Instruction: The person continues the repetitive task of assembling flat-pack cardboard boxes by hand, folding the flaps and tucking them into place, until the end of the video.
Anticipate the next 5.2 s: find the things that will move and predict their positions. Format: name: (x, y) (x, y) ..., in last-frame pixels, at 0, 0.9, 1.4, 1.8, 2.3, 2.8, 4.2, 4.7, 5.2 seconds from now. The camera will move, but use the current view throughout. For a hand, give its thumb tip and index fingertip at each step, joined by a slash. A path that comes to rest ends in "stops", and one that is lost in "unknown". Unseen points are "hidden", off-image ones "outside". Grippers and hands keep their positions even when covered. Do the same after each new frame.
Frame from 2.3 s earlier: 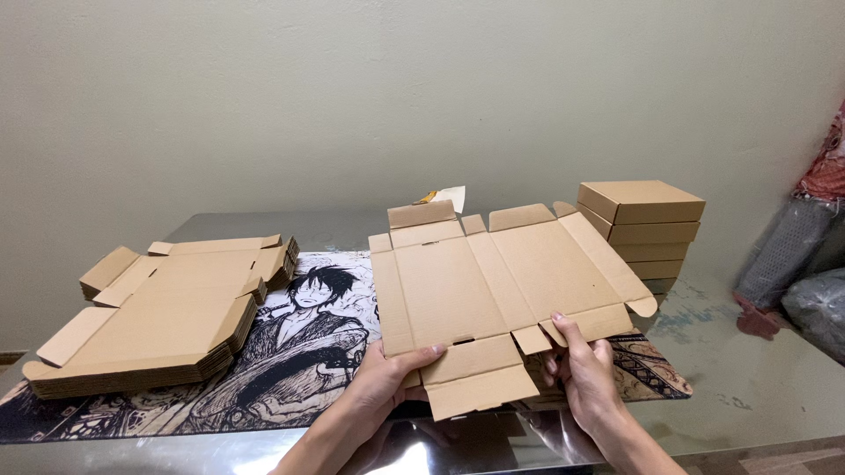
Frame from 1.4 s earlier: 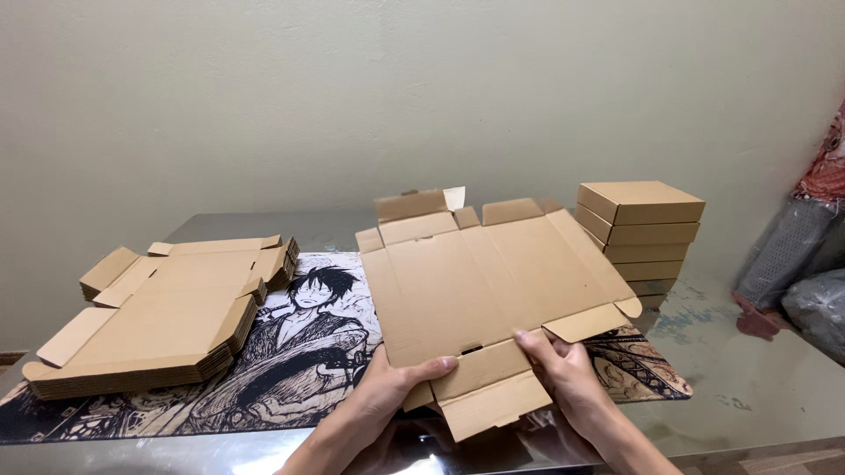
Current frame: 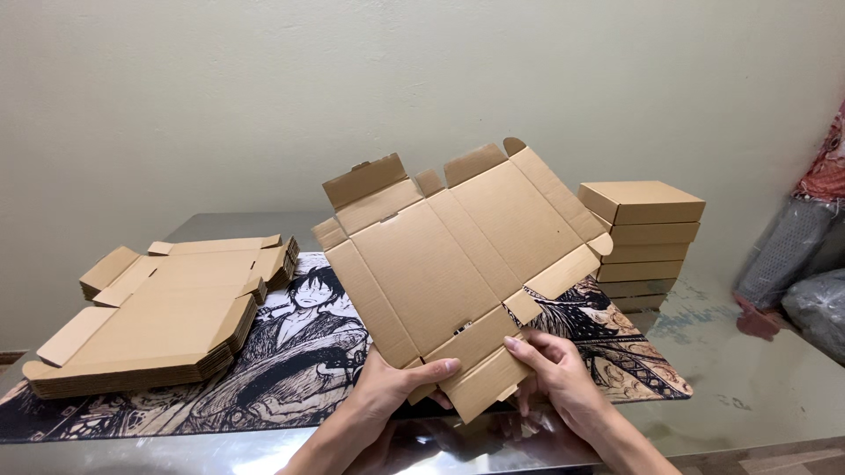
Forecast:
flat brown cardboard box blank: (465, 251) (465, 252) (470, 254) (459, 268) (470, 239) (454, 243) (448, 268) (429, 240) (457, 252)
left hand: (460, 372)/(445, 349) (470, 390)/(455, 352) (458, 356)/(444, 344) (441, 347)/(435, 344) (445, 355)/(425, 334) (464, 383)/(456, 360) (413, 333)/(423, 336) (431, 336)/(437, 337) (405, 326)/(387, 332)
right hand: (509, 349)/(500, 355) (501, 359)/(497, 366) (505, 357)/(499, 360) (511, 348)/(505, 352) (505, 352)/(498, 354) (517, 341)/(516, 336) (547, 322)/(525, 329) (505, 347)/(496, 358) (528, 334)/(522, 344)

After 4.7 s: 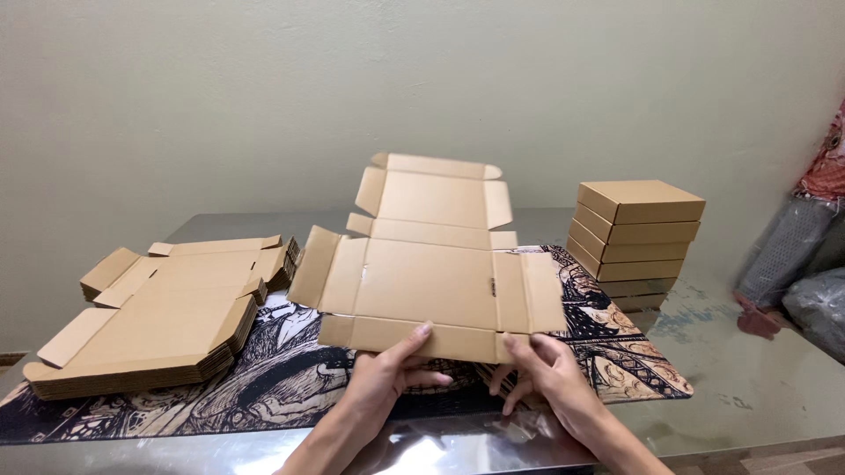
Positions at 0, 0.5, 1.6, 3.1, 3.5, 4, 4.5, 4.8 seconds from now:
flat brown cardboard box blank: (429, 239) (457, 251) (456, 239) (451, 260) (451, 262) (452, 260) (453, 254) (454, 249)
left hand: (432, 335)/(438, 336) (405, 325)/(387, 331) (425, 334)/(404, 333) (428, 335)/(434, 342) stops
right hand: (506, 345)/(496, 357) (528, 332)/(523, 343) stops

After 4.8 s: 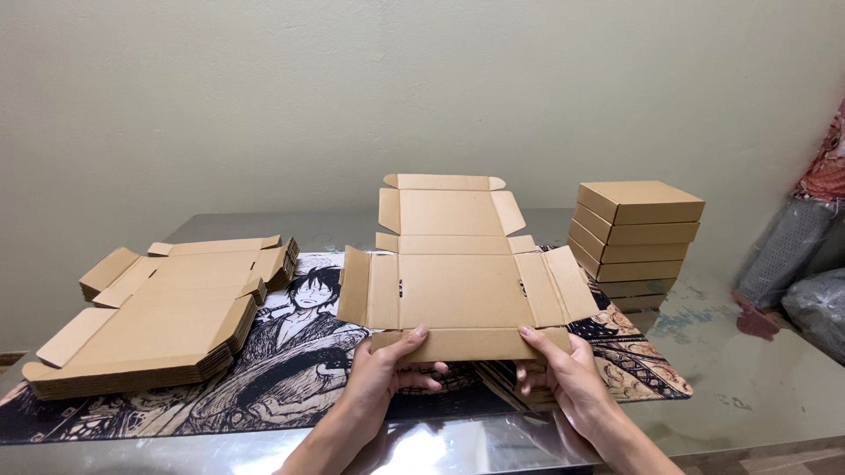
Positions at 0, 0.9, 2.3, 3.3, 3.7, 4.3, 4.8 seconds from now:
flat brown cardboard box blank: (454, 249) (454, 249) (444, 237) (467, 241) (469, 251) (470, 255) (455, 260)
left hand: (428, 335)/(427, 341) (428, 337)/(427, 339) (417, 330)/(420, 332) (437, 337)/(437, 347) (440, 341)/(443, 349) (402, 314)/(456, 323) (435, 329)/(462, 370)
right hand: (522, 335)/(525, 340) (523, 336)/(526, 339) (550, 315)/(532, 323) (537, 326)/(517, 337) (543, 320)/(524, 338) (544, 322)/(527, 334) (537, 323)/(523, 343)

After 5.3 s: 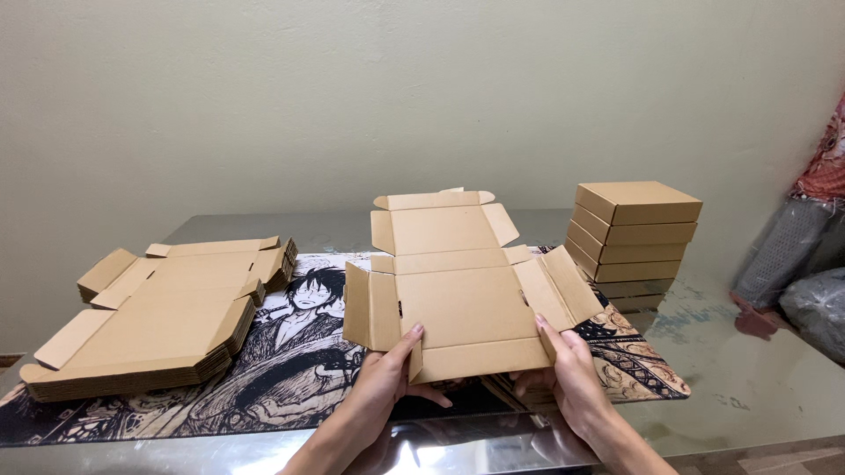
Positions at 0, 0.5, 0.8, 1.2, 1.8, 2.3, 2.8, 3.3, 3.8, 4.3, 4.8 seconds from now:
flat brown cardboard box blank: (452, 264) (450, 266) (450, 265) (450, 265) (449, 265) (450, 263) (445, 283) (445, 269) (439, 258) (447, 254) (456, 255)
left hand: (423, 334)/(436, 339) (422, 334)/(429, 333) (421, 337)/(428, 333) (420, 335)/(427, 334) (420, 336)/(426, 331) (421, 335)/(434, 342) (416, 321)/(443, 328) (419, 334)/(434, 343) (404, 330)/(411, 320) (410, 339)/(417, 326) (432, 336)/(453, 349)
right hand: (538, 323)/(528, 341) (540, 324)/(530, 338) (540, 323)/(532, 336) (545, 320)/(529, 337) (551, 317)/(529, 328) (534, 322)/(535, 336) (529, 325)/(528, 325) (574, 311)/(535, 321) (573, 316)/(532, 308) (528, 335)/(531, 307) (533, 328)/(526, 314)

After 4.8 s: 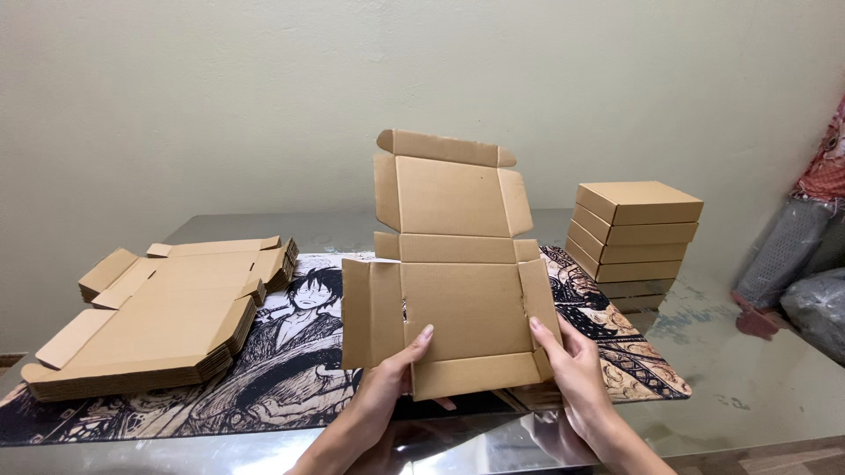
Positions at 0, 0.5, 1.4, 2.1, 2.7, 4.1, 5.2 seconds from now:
flat brown cardboard box blank: (457, 255) (457, 256) (454, 258) (451, 261) (447, 265) (454, 268) (443, 266)
left hand: (433, 336)/(454, 349) (432, 337)/(437, 329) (427, 332)/(441, 344) (421, 331)/(426, 327) (420, 334)/(422, 331) (403, 329)/(403, 326) (395, 318)/(393, 324)
right hand: (534, 328)/(527, 314) (529, 328)/(510, 317) (532, 327)/(529, 311) (539, 320)/(519, 310) (505, 350)/(536, 293) (567, 319)/(569, 321) (552, 321)/(548, 338)

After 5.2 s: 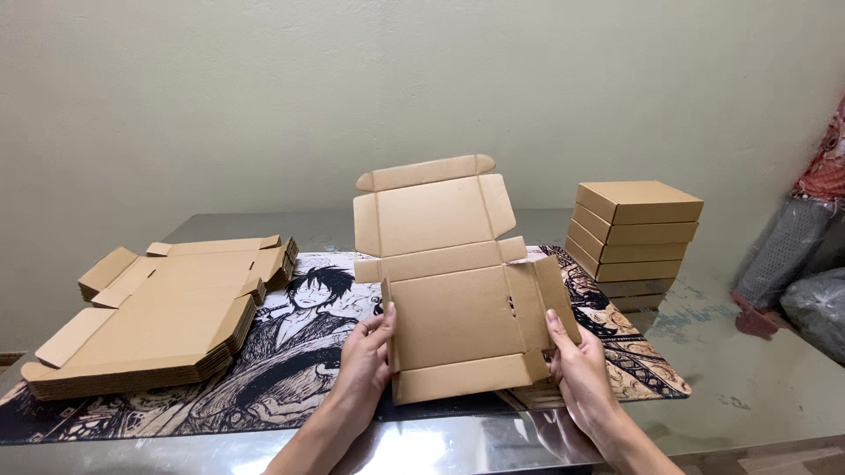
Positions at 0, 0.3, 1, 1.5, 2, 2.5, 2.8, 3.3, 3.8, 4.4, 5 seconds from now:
flat brown cardboard box blank: (442, 265) (443, 265) (450, 270) (459, 282) (475, 300) (473, 305) (472, 307) (472, 309) (472, 313) (470, 316) (461, 327)
left hand: (394, 317)/(392, 322) (400, 319)/(393, 314) (401, 332)/(398, 314) (410, 330)/(407, 323) (423, 339)/(419, 328) (421, 342)/(419, 325) (422, 341)/(420, 327) (418, 343)/(416, 324) (416, 348)/(404, 310) (412, 361)/(431, 321) (393, 331)/(396, 321)
right hand: (552, 320)/(548, 337) (553, 320)/(549, 335) (565, 313)/(542, 305) (548, 324)/(538, 321) (555, 324)/(556, 296) (550, 327)/(537, 300) (548, 330)/(535, 299) (542, 330)/(542, 292) (547, 328)/(550, 296) (543, 330)/(545, 296) (545, 325)/(536, 305)

